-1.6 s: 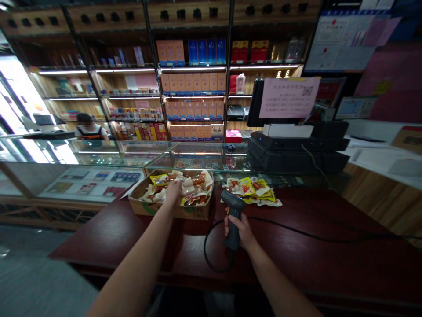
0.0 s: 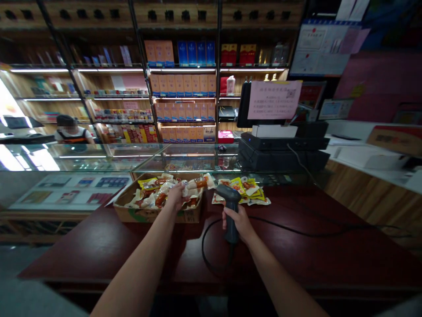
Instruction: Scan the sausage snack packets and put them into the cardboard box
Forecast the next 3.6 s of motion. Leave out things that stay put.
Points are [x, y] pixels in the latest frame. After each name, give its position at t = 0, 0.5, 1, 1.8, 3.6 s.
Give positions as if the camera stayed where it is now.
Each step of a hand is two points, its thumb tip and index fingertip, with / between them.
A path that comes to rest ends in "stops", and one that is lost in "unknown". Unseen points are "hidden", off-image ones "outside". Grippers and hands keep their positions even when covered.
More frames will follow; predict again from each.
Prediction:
dark gray barcode scanner: [231, 210] [268, 210] [269, 210] [217, 213] [244, 204]
white sausage snack packet: [196, 185] [231, 184] [239, 183] [230, 183] hidden
white sausage snack packet: hidden hidden [177, 183] [164, 186] [210, 178]
left hand: [186, 186]/[188, 182] [226, 185]/[224, 181] [234, 185]/[230, 180] [164, 194]/[163, 193] [211, 173]/[210, 174]
right hand: [224, 207]/[224, 206] [261, 206]/[260, 206] [262, 208]/[260, 206] [212, 211]/[211, 207] [238, 201]/[238, 201]

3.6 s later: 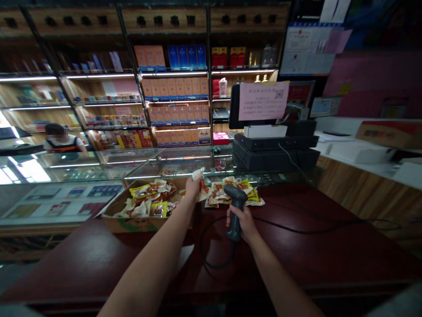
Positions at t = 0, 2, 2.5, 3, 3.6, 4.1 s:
dark gray barcode scanner: [236, 208] [217, 214] [213, 217] [212, 219] [214, 218] [254, 206]
white sausage snack packet: [200, 183] [225, 188] [225, 188] [225, 188] [225, 188] hidden
white sausage snack packet: hidden [185, 192] [179, 181] [189, 181] [190, 181] [231, 190]
left hand: [203, 177]/[203, 178] [189, 198]/[184, 198] [185, 189]/[179, 187] [192, 197]/[187, 189] [191, 196]/[187, 188] [228, 192]/[226, 184]
right hand: [229, 205]/[229, 204] [212, 214]/[211, 211] [209, 218]/[208, 213] [208, 220]/[206, 215] [209, 217]/[208, 213] [249, 204]/[247, 202]

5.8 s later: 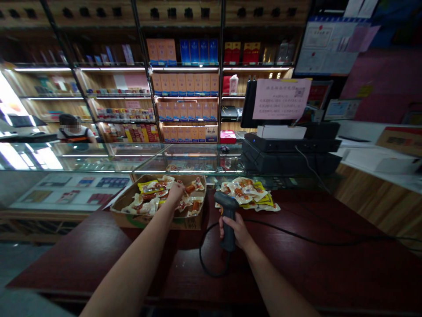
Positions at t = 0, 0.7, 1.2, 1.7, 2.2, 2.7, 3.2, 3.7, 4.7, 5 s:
dark gray barcode scanner: [228, 217] [225, 221] [225, 222] [225, 222] [234, 213] [232, 213] [262, 210] [286, 216] [230, 216] [229, 217]
white sausage snack packet: [191, 188] [197, 190] [201, 192] [202, 187] [201, 187] [201, 187] [226, 182] [247, 186] stops
left hand: [188, 186]/[189, 187] [189, 193]/[193, 187] [194, 198]/[197, 188] [196, 191]/[197, 192] [192, 194]/[195, 190] [193, 195]/[193, 191] [222, 188]/[222, 183] [253, 189]/[256, 191] [197, 210]/[194, 202] [197, 210]/[199, 197]
right hand: [223, 216]/[221, 211] [221, 222]/[218, 216] [221, 222]/[218, 216] [221, 222]/[218, 216] [228, 212]/[228, 217] [225, 213]/[225, 219] [255, 203]/[254, 205] [279, 210]/[276, 212] [225, 214]/[224, 213] [223, 216]/[222, 212]

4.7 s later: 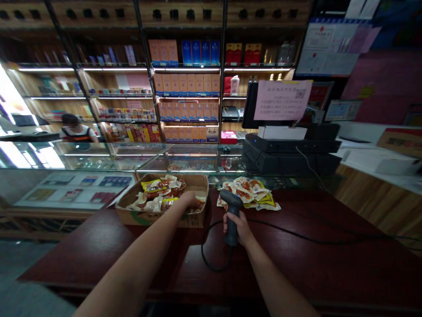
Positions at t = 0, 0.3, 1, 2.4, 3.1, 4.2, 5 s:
dark gray barcode scanner: [232, 214] [231, 215] [226, 221] [217, 213] [262, 211] [241, 216] [216, 212]
white sausage snack packet: [197, 202] [199, 199] [192, 185] [194, 187] [240, 185] [226, 194] hidden
yellow snack packet: [169, 203] [169, 203] [169, 203] [169, 203] [169, 203] [171, 202] [192, 195]
left hand: [199, 208]/[196, 201] [199, 208]/[201, 196] [195, 191]/[195, 187] [195, 189]/[192, 191] [238, 188]/[236, 188] [172, 198]/[170, 199] [183, 190]/[182, 193]
right hand: [227, 213]/[226, 211] [225, 215]/[224, 210] [223, 220]/[219, 216] [210, 214]/[209, 210] [256, 209]/[254, 211] [235, 215]/[233, 212] [209, 212]/[210, 208]

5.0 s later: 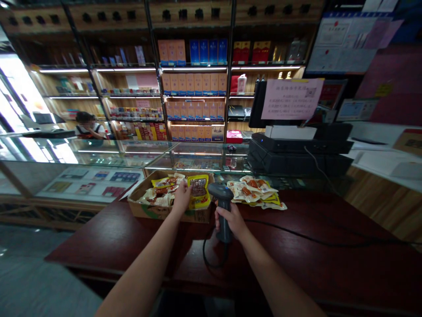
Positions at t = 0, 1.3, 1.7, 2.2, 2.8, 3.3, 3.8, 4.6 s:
dark gray barcode scanner: [223, 208] [258, 207] [256, 206] [247, 214] [243, 216] [239, 216] [230, 216] [212, 208]
yellow snack packet: [198, 191] [236, 189] stops
white sausage snack packet: hidden [197, 196] [197, 196] [197, 196] [186, 197] [186, 196] [192, 184] [188, 187]
left hand: [191, 186]/[189, 189] [237, 184]/[234, 182] [231, 190]/[227, 193] [193, 191]/[195, 191] [186, 205]/[185, 200] [185, 197]/[184, 197] [185, 183]/[184, 184] [188, 188]/[191, 187]
right hand: [216, 207]/[217, 204] [254, 205]/[251, 205] [251, 206]/[249, 203] [243, 212]/[239, 208] [238, 215]/[234, 210] [234, 215]/[230, 210] [225, 217]/[223, 212] [204, 206]/[204, 204]

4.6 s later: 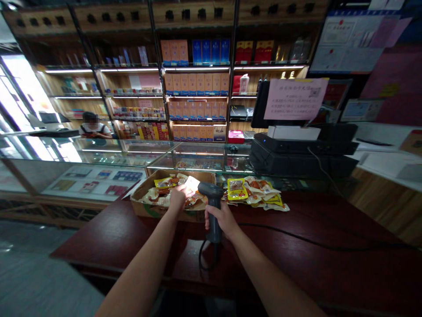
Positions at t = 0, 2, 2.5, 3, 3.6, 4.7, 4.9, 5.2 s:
dark gray barcode scanner: [214, 208] [264, 214] [249, 211] [242, 217] [237, 219] [246, 212] [270, 203] [285, 207]
white sausage snack packet: [190, 187] [223, 196] stops
white sausage snack packet: hidden [202, 180] [202, 180] [205, 186] [216, 185] [234, 171] [258, 171] [266, 179]
yellow snack packet: [164, 183] hidden [178, 188] [178, 192] stops
right hand: [206, 206]/[206, 204] [259, 211]/[255, 213] [243, 210]/[239, 207] [237, 215]/[236, 211] [234, 219]/[230, 214] [243, 207]/[240, 207] [265, 198]/[263, 202] [280, 201]/[277, 205]

